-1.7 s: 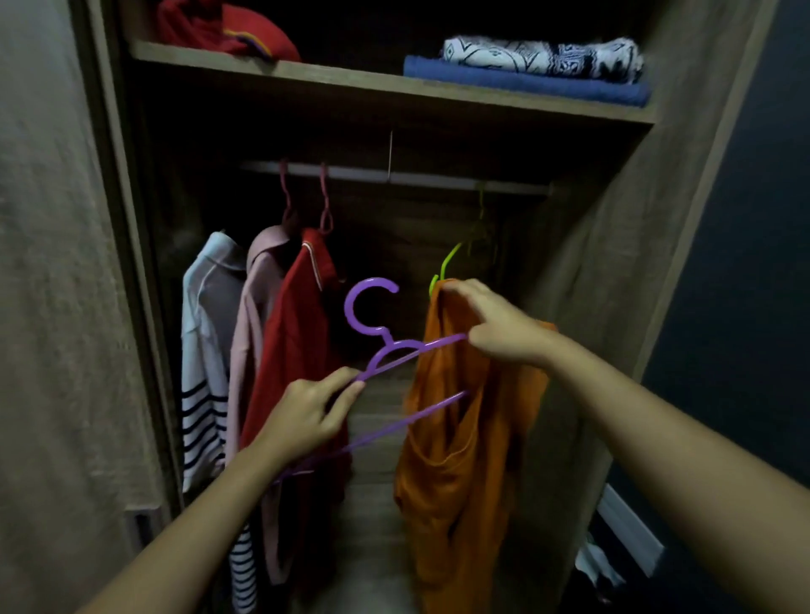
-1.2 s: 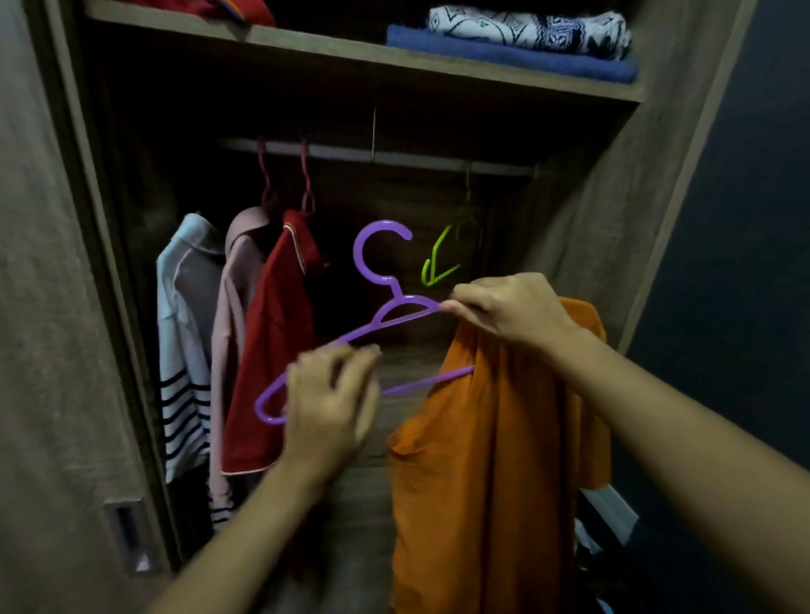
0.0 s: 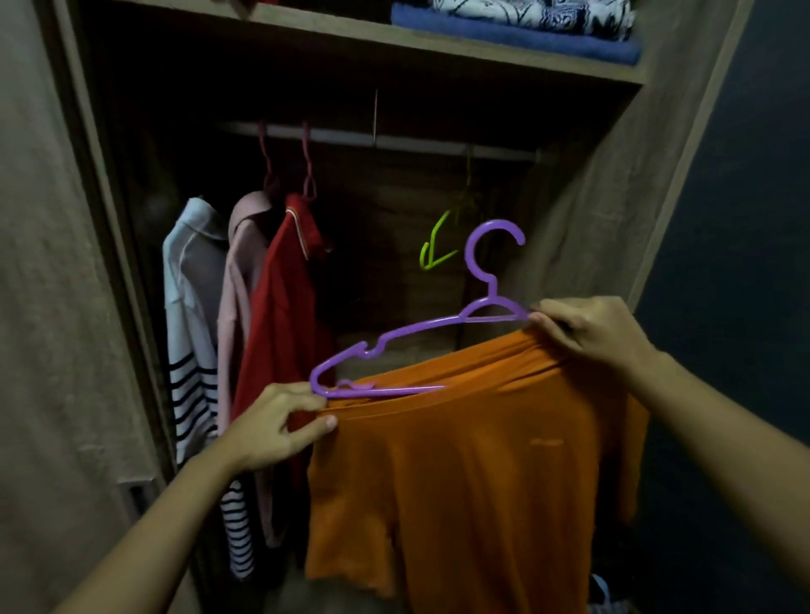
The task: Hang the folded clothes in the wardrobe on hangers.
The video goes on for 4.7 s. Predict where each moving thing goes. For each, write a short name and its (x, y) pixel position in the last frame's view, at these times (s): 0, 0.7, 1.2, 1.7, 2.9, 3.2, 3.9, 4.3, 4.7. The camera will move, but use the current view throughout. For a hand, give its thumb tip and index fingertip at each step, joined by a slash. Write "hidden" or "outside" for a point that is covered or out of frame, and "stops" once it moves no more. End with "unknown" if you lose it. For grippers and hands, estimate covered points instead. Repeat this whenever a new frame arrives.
orange T-shirt: (481, 475) (429, 479) (394, 457) (366, 426) (372, 349) (370, 300) (394, 311) (378, 195) (378, 195)
purple hanger: (487, 317) (452, 326) (397, 301) (384, 279) (371, 172) (380, 135) (385, 149) hidden hidden
red polo shirt with white trim: (281, 317) (281, 317) (281, 317) (281, 317) (280, 323) (309, 291) (311, 282) (314, 173) (314, 173)
left hand: (339, 408)/(331, 418) (357, 348)/(343, 348) (329, 321)/(327, 279) (246, 323)/(247, 335) (300, 227)/(288, 216) (321, 249)/(323, 227) (318, 213)/(309, 218) outside outside
right hand: (540, 313)/(528, 311) (498, 325)/(487, 324) (504, 317)/(493, 336) (487, 300)/(479, 295) (341, 220)/(362, 195) (370, 184)/(365, 184) (380, 177)/(384, 181) (353, 46)/(370, 10) (357, 49)/(359, 30)

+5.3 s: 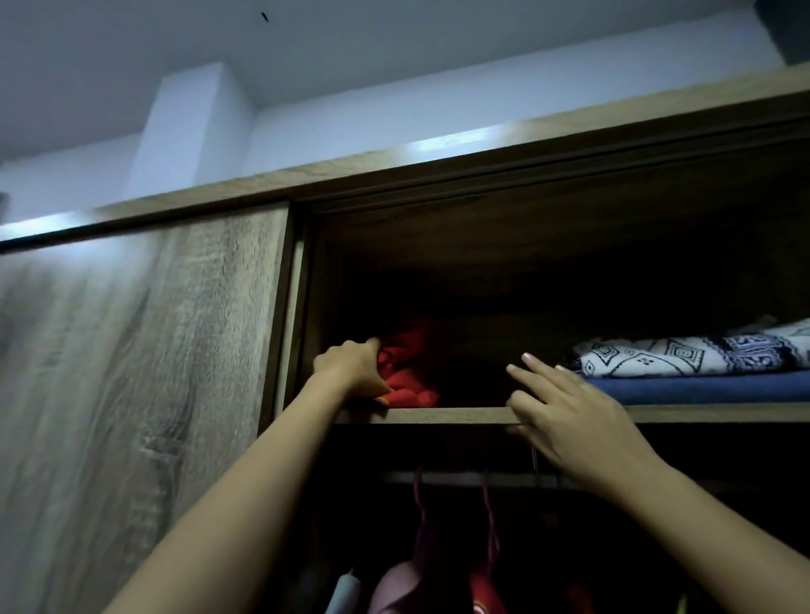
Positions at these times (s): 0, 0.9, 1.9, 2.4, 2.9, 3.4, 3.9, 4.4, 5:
red polo shirt with yellow trim: (402, 373) (402, 412) outside hidden hidden hidden hidden hidden hidden
left hand: (397, 391)/(381, 348) (347, 487)/(392, 389) outside unknown
right hand: (511, 429)/(519, 428) (526, 431)/(510, 343) outside outside unknown

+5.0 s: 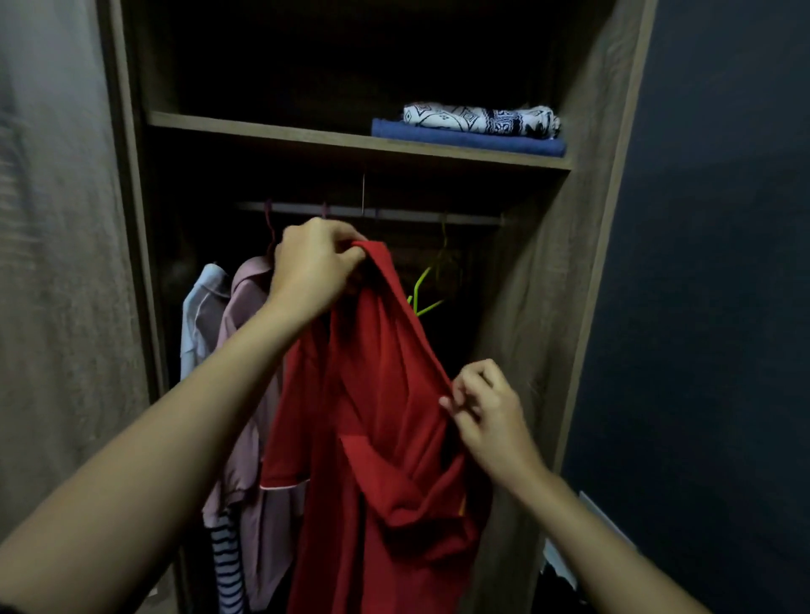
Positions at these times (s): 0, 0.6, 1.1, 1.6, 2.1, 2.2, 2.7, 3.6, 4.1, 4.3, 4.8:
red polo shirt with yellow trim: (392, 443) (423, 460) (458, 467) (543, 433) (530, 437) (531, 435) (526, 438) (498, 450) (466, 496) (462, 497) (445, 556)
lime green hanger: (425, 286) (425, 286) (425, 286) (425, 286) (444, 270) (446, 264) (452, 279) (402, 359) (407, 364) (396, 352) (416, 408)
left hand: (360, 248)/(366, 239) (323, 327)/(346, 322) (389, 353)/(402, 357) (437, 271)/(428, 252) (432, 268)/(426, 273) (431, 262)/(423, 270) (427, 288)/(422, 288) (313, 380)/(329, 372) (322, 375)/(316, 353) (383, 463)/(379, 435) (299, 514)/(325, 470)
right hand: (464, 403)/(463, 401) (545, 350)/(525, 352) (557, 340)/(518, 329) (546, 329)/(532, 318) (547, 331)/(531, 315) (547, 330)/(532, 314) (546, 332)/(536, 316) (496, 326)/(468, 303) (409, 327)/(421, 329) (400, 311)/(408, 311) (429, 374)/(426, 367)

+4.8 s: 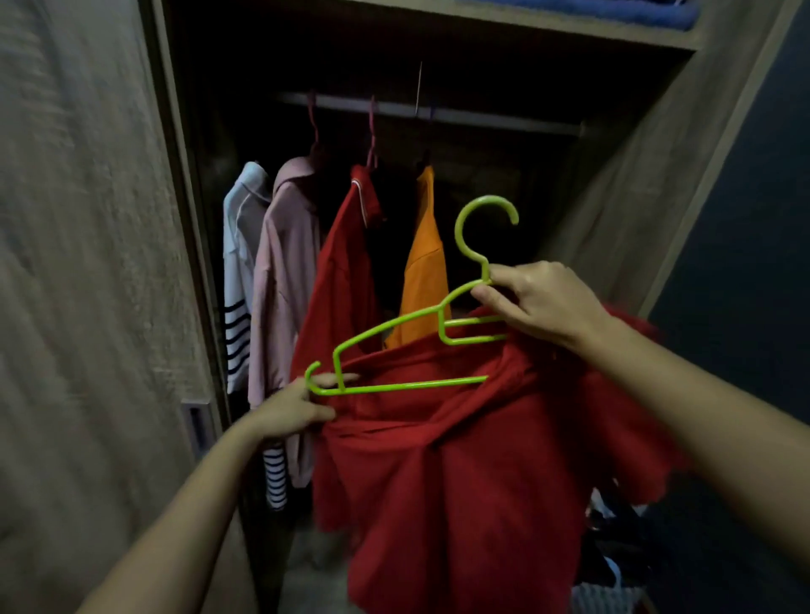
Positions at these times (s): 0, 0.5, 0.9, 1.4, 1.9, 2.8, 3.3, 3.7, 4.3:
red polo shirt with yellow trim: (475, 475) (438, 459) (422, 462) (411, 470) (381, 445) (380, 389) (422, 402) (480, 357) (515, 270)
lime green hanger: (466, 323) (467, 315) (447, 330) (439, 337) (391, 300) (406, 242) (518, 232) (540, 202) (514, 139)
left hand: (334, 416)/(361, 380) (362, 336)/(345, 284) (348, 333)/(355, 321) (350, 329)/(350, 314) (287, 300)/(298, 284) (319, 246)/(325, 229) (448, 286)/(452, 259) (451, 199)/(418, 166) (459, 209)/(446, 162)
right hand: (479, 293)/(475, 287) (475, 284)/(494, 300) (454, 303)/(469, 309) (462, 320)/(469, 320) (506, 316)/(493, 326) (486, 267)/(504, 242) (463, 239)/(510, 247) (496, 235)/(507, 217) (504, 170)/(497, 174)

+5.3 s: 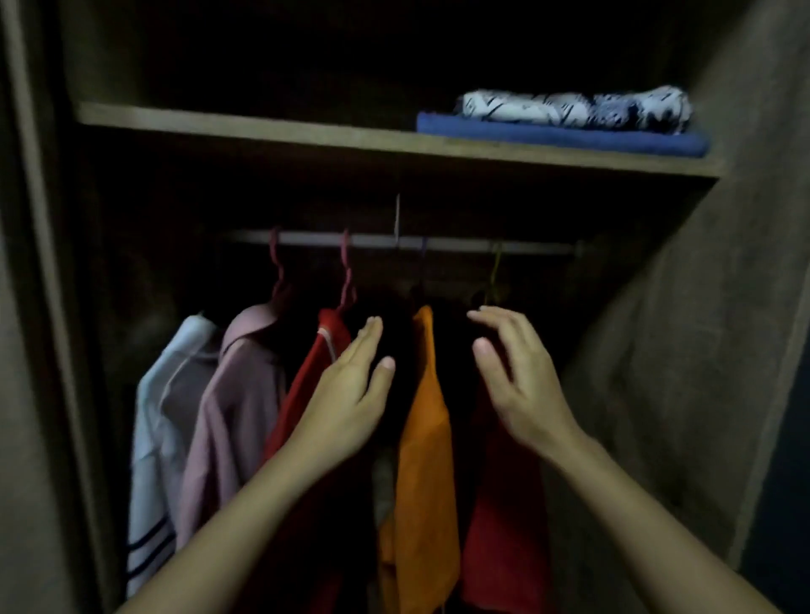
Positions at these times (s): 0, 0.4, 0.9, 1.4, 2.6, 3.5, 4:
wooden sliding wardrobe door: (23, 456) (23, 456) (23, 456) outside (284, 553) (547, 594) (552, 559)
left hand: (393, 355)/(381, 309) (228, 532)/(255, 460) outside/(26, 544) outside/(34, 552) (478, 601)/(501, 526) (648, 586)/(665, 520) (670, 587)/(688, 521)
right hand: (477, 338)/(464, 313) outside outside outside outside outside outside

